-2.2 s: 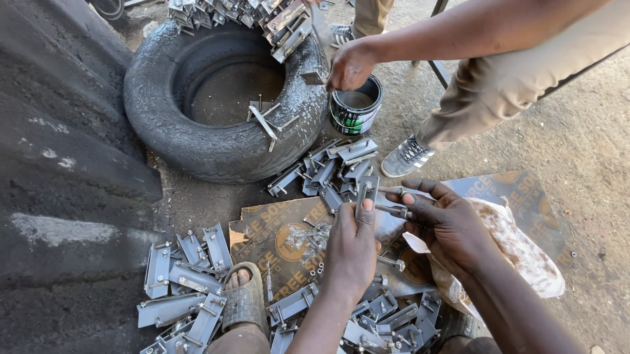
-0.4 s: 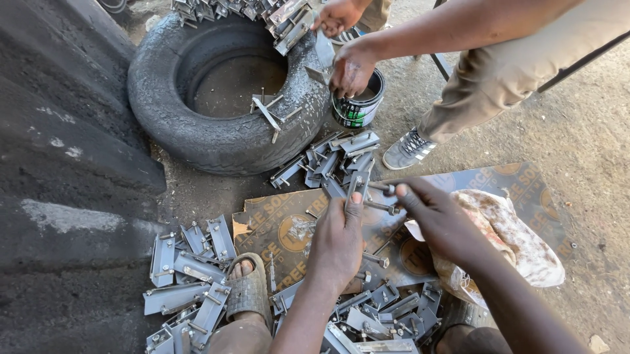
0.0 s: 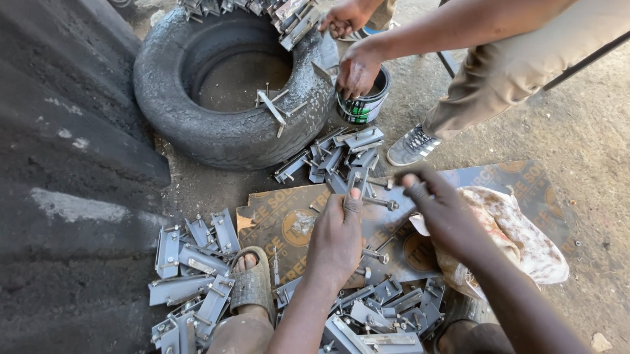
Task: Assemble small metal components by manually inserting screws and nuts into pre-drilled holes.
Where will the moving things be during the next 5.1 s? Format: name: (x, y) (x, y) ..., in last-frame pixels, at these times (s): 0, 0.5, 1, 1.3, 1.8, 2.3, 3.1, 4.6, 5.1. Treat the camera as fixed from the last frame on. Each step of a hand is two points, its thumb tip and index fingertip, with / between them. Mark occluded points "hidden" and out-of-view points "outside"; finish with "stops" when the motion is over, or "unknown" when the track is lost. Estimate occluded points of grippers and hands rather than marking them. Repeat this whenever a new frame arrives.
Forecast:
grey metal bracket with bolts: (355, 192) (351, 208) (307, 216) (207, 283) (170, 340) outside hidden hidden hidden
small steel hex nut: (393, 206) (386, 224) (345, 227) hidden hidden hidden hidden hidden hidden
left hand: (351, 186)/(358, 213) (346, 202)/(351, 228) (303, 207)/(308, 231) (212, 280)/(216, 294) outside/(157, 339) (271, 278)/(257, 258) (332, 239)/(332, 242) (337, 205)/(334, 212) (338, 188)/(343, 196)
right hand: (403, 174)/(391, 180) (381, 200)/(383, 195) (351, 190)/(338, 200) (219, 293)/(238, 266) outside/(174, 331) (327, 252)/(334, 246) (340, 250)/(340, 244) (350, 222)/(348, 230) (357, 202)/(360, 210)

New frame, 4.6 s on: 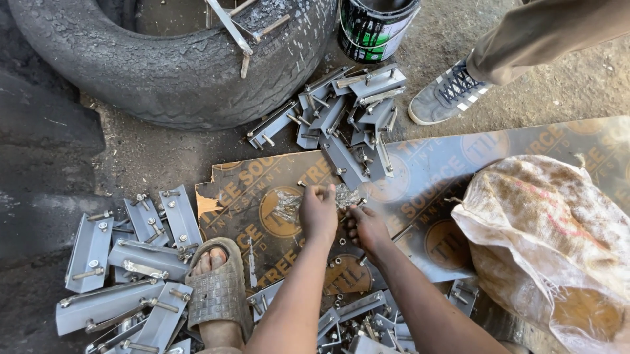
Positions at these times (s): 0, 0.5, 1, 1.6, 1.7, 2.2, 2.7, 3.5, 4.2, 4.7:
grey metal bracket with bolts: (344, 162) (341, 167) (339, 193) (286, 244) (296, 263) (298, 212) (289, 202) (271, 207) (277, 216) (286, 220)
small steel hex nut: hidden hidden hidden hidden hidden hidden (374, 224) (364, 234) (375, 255) (377, 248)
left hand: (332, 186)/(328, 194) (334, 160)/(341, 171) (346, 176)/(342, 170) (272, 164)/(291, 197) (245, 145)/(315, 202) (186, 135)/(288, 142) (170, 129)/(278, 135) (154, 136)/(262, 148) (164, 126)/(267, 153) (175, 128)/(269, 153)
right hand: (350, 205)/(347, 216) (360, 179)/(364, 191) (358, 201)/(362, 226) (343, 323)/(352, 312) (420, 248)/(410, 252) (423, 192)/(386, 212) (382, 230)/(371, 216) (366, 247)/(377, 237) (376, 214)/(382, 281) (376, 218)/(369, 260)

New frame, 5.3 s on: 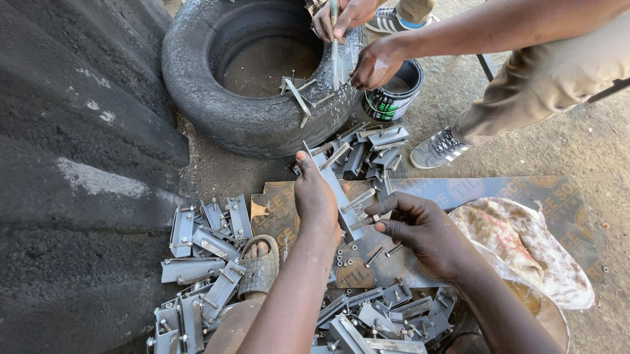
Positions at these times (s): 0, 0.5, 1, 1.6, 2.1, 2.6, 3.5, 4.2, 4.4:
left hand: (301, 149)/(326, 166) (298, 150)/(332, 166) (295, 151)/(326, 167) (299, 151)/(337, 165) (301, 151)/(337, 164) (301, 151)/(338, 167) (303, 152)/(342, 171) stops
right hand: (372, 220)/(367, 213) (370, 216)/(367, 219) (382, 210)/(380, 212) (379, 215)/(389, 210) (381, 203)/(399, 232) (372, 222)/(384, 229) (367, 220)/(367, 228) (369, 225)/(375, 233) (369, 218)/(389, 243)

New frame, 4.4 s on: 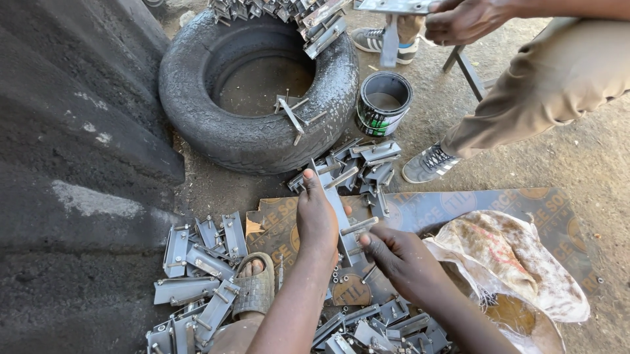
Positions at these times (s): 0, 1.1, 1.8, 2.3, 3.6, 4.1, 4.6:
small steel hex nut: hidden (397, 209) (379, 218) (379, 221) (380, 227) (377, 229) (379, 223)
left hand: (303, 172)/(334, 189) (302, 168)/(330, 188) (311, 167)/(335, 196) (317, 165)/(329, 206) (326, 164)/(329, 189) (331, 165)/(330, 188) (325, 164)/(328, 188)
right hand: (360, 235)/(381, 260) (396, 212)/(385, 204) (376, 227)/(383, 228) (376, 229)/(375, 219) (378, 232)/(374, 226) (376, 231)/(375, 234) (380, 223)/(372, 219)

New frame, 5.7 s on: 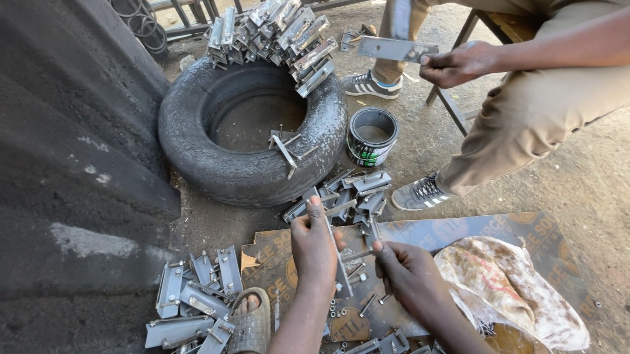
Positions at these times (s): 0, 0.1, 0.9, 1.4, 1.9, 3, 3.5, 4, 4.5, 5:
grey metal bracket with bolts: (333, 242) (329, 246) (332, 244) (330, 244) (324, 244) (326, 243) (320, 248) (324, 254) (322, 253) (324, 261)
small steel hex nut: (362, 277) (359, 279) (360, 282) (358, 281) (354, 275) (348, 262) (335, 272) (341, 277) (338, 276) (344, 293)
small steel hex nut: (376, 251) (369, 254) (370, 256) (364, 257) (360, 249) (351, 243) (341, 254) (346, 259) (344, 259) (355, 270)
left hand: (311, 199)/(323, 220) (308, 199)/(322, 220) (312, 198)/(325, 224) (310, 199)/(323, 220) (295, 199)/(317, 219) (303, 211)/(324, 226) (299, 216)/(321, 231) stops
right hand: (371, 244)/(374, 271) (366, 251)/(379, 260) (375, 246)/(387, 265) (363, 262)/(369, 252) (362, 285)/(357, 266) (364, 300)/(349, 290) (344, 300)/(344, 294) (351, 315)/(339, 306) (348, 315)/(334, 307) (365, 248)/(361, 243)

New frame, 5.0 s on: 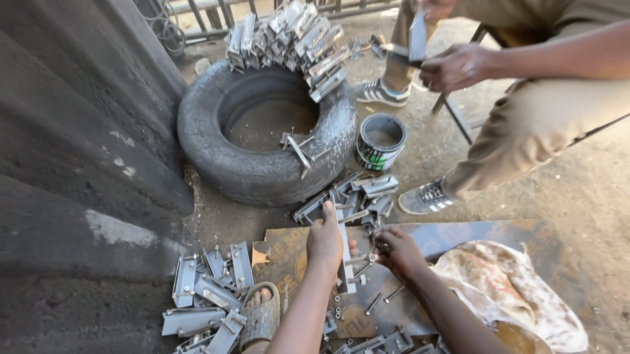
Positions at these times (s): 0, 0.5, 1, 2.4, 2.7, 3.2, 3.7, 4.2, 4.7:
grey metal bracket with bolts: (344, 249) (353, 244) (360, 247) (361, 245) (365, 245) (361, 243) (363, 245) stops
small steel hex nut: (362, 279) (375, 284) (376, 287) (377, 287) (379, 286) (377, 284) (378, 287) (380, 289) (384, 289)
small steel hex nut: (372, 258) (382, 262) (387, 268) (387, 269) (389, 268) (388, 267) (389, 268) (391, 271) (397, 272)
left hand: (326, 205)/(340, 225) (340, 203)/(344, 223) (357, 204)/(348, 224) (357, 203)/(349, 222) (363, 201)/(354, 220) (354, 200)/(351, 220) (356, 200)/(353, 221) (359, 203)/(357, 224) (368, 203)/(369, 226)
right hand: (378, 242)/(375, 237) (401, 220)/(403, 217) (388, 226)/(397, 224) (389, 225)/(390, 217) (395, 216)/(392, 230) (406, 211)/(403, 232) (395, 224)/(401, 214) (410, 208)/(406, 235) (426, 225)/(425, 213)

